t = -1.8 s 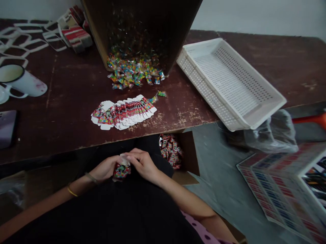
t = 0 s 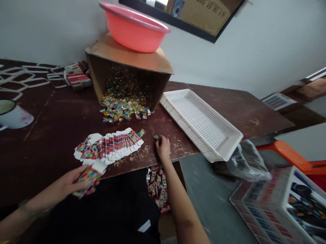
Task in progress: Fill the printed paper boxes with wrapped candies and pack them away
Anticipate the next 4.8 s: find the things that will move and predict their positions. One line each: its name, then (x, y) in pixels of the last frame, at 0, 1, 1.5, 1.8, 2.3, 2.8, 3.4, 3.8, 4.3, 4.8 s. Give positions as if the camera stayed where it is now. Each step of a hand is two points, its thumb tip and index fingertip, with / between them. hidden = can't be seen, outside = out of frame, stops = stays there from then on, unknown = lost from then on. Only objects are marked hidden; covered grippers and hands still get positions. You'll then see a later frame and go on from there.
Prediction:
printed paper candy box: (89, 179) (114, 180) (116, 180) (115, 181) (118, 187) hidden hidden hidden hidden hidden
printed paper candy box: hidden hidden hidden hidden (136, 138) (136, 136) (117, 180) (112, 189) (96, 221) (95, 227)
colorful wrapped candy: (156, 138) (119, 177) hidden hidden hidden hidden hidden hidden hidden hidden
left hand: (96, 179)/(100, 172) (117, 171)/(119, 182) (118, 170)/(124, 177) (119, 175)/(124, 173) (123, 179)/(129, 177) (123, 165)/(127, 162) (125, 182)/(125, 178) (124, 179)/(121, 174) (108, 202)/(113, 192) (99, 214)/(109, 193)
right hand: (158, 139)/(156, 136) (126, 176)/(123, 174) (125, 171)/(124, 169) (118, 179)/(114, 175) (126, 180)/(122, 170) (139, 141)/(136, 138) (119, 175)/(121, 171) (124, 179)/(125, 170) (104, 211)/(105, 208) (97, 219)/(92, 213)

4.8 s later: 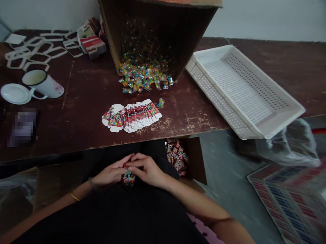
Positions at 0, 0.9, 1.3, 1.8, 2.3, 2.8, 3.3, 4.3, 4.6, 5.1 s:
printed paper candy box: (129, 176) (142, 135) (139, 142) (139, 143) (139, 143) (140, 146) (140, 149) (138, 145) (146, 149) hidden
colorful wrapped candy: (160, 103) (149, 128) (139, 134) hidden hidden hidden hidden hidden hidden hidden
left hand: (129, 168)/(135, 155) (147, 141)/(146, 136) (139, 131)/(144, 140) (138, 134)/(144, 141) (139, 137)/(146, 141) (140, 139)/(146, 144) (143, 141)/(144, 150) (138, 146)/(144, 142) (147, 147)/(152, 142) (141, 132)/(144, 132)
right hand: (129, 171)/(124, 166) (154, 129)/(151, 124) (143, 133)/(142, 131) (146, 139)/(142, 137) (146, 140)/(141, 135) (143, 146)/(140, 136) (144, 144)/(139, 139) (142, 140)/(136, 139) (156, 144)/(150, 138) (154, 113)/(152, 107)

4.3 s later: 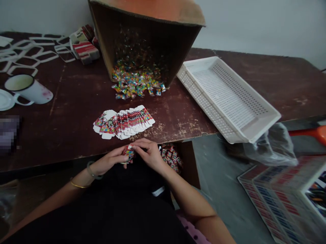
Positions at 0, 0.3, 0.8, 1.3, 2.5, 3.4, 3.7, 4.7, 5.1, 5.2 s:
printed paper candy box: (128, 155) (135, 160) hidden hidden hidden hidden hidden hidden hidden hidden
printed paper candy box: hidden (147, 116) (145, 115) (119, 155) (105, 160) (127, 169) (122, 177) (121, 181) (119, 171) (115, 172)
left hand: (129, 154)/(136, 150) (138, 155)/(144, 149) (133, 140)/(136, 139) (133, 148)/(135, 151) (129, 161)/(134, 138) (130, 169)/(129, 149) (121, 166)/(126, 156) (125, 177)/(130, 178) (120, 172)/(124, 171) (112, 173)/(120, 163)
right hand: (133, 148)/(127, 147) (147, 152)/(141, 146) (147, 119)/(145, 113) (130, 150)/(128, 141) (124, 152)/(128, 155) (135, 160)/(131, 161) (126, 168)/(127, 165) (127, 173)/(121, 172) (145, 111)/(142, 111) (152, 99)/(150, 96)

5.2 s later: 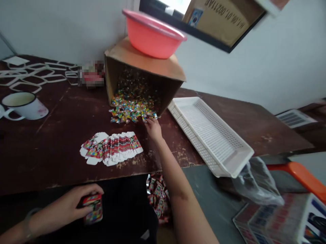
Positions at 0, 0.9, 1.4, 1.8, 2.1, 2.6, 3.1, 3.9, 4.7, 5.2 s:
printed paper candy box: (93, 208) (127, 171) (120, 175) (118, 179) (120, 180) hidden hidden hidden hidden hidden
printed paper candy box: hidden hidden hidden hidden (136, 145) (136, 145) (119, 166) (125, 197) (107, 226) (102, 222)
colorful wrapped candy: (146, 120) (135, 161) hidden hidden hidden hidden hidden hidden hidden hidden
left hand: (89, 209)/(101, 195) (130, 180)/(132, 167) (121, 163)/(128, 174) (123, 168)/(128, 171) (125, 175)/(130, 171) (128, 169)/(132, 163) (123, 162)/(127, 162) (127, 189)/(124, 185) (109, 210)/(121, 197) (109, 217)/(117, 201)
right hand: (144, 126)/(143, 123) (137, 160)/(137, 159) (132, 166)/(131, 160) (125, 171)/(121, 169) (128, 169)/(125, 166) (145, 167)/(142, 159) (128, 177)/(123, 171) (129, 189)/(132, 176) (110, 213)/(103, 219) (113, 211)/(106, 201)

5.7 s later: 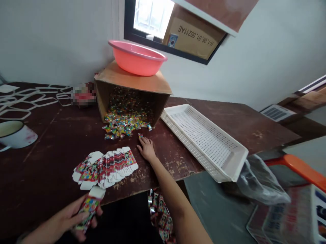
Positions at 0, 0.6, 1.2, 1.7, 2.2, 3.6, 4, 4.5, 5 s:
printed paper candy box: (89, 210) (121, 203) (121, 204) (121, 209) hidden hidden hidden hidden hidden
printed paper candy box: hidden hidden hidden hidden hidden (139, 167) (149, 174) (124, 206) (122, 222)
colorful wrapped candy: (141, 136) (130, 189) hidden hidden hidden hidden hidden hidden hidden
left hand: (90, 212)/(98, 204) (126, 208)/(128, 197) (122, 197)/(126, 194) (126, 202)/(131, 198) (127, 191)/(131, 184) (124, 183)/(131, 181) (132, 181)/(136, 172) (131, 208)/(128, 212) (131, 214)/(125, 212)
right hand: (138, 145)/(139, 138) (133, 189)/(133, 184) (124, 199)/(120, 193) (127, 199)/(124, 191) (143, 185)/(139, 178) (139, 179)/(138, 179) (153, 181)/(152, 182) (125, 200)/(128, 192) (128, 209)/(128, 212)

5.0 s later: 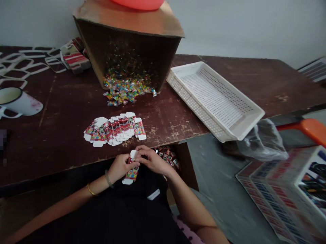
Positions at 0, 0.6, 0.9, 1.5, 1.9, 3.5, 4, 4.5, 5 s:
printed paper candy box: (132, 168) (130, 172) (128, 177) (117, 186) (113, 191) (105, 139) (121, 154) (129, 159) (129, 160)
shiny wrapped candy: (153, 91) (153, 91) (153, 91) (153, 91) (153, 91) (152, 92) (157, 140) hidden hidden
left hand: (139, 163)/(134, 163) (137, 176)/(138, 169) (136, 184)/(131, 185) (118, 180)/(120, 176) (116, 180)/(125, 171) (105, 142)/(105, 138) (123, 159)/(126, 151) (133, 167)/(136, 157) (130, 159)/(134, 156)
right hand: (135, 159)/(136, 162) (135, 166)/(135, 155) (129, 180)/(129, 177) (127, 172)/(129, 173) (115, 181)/(113, 182) (150, 99)/(151, 93) (157, 150)/(155, 143) (135, 153)/(135, 153) (131, 158)/(130, 156)

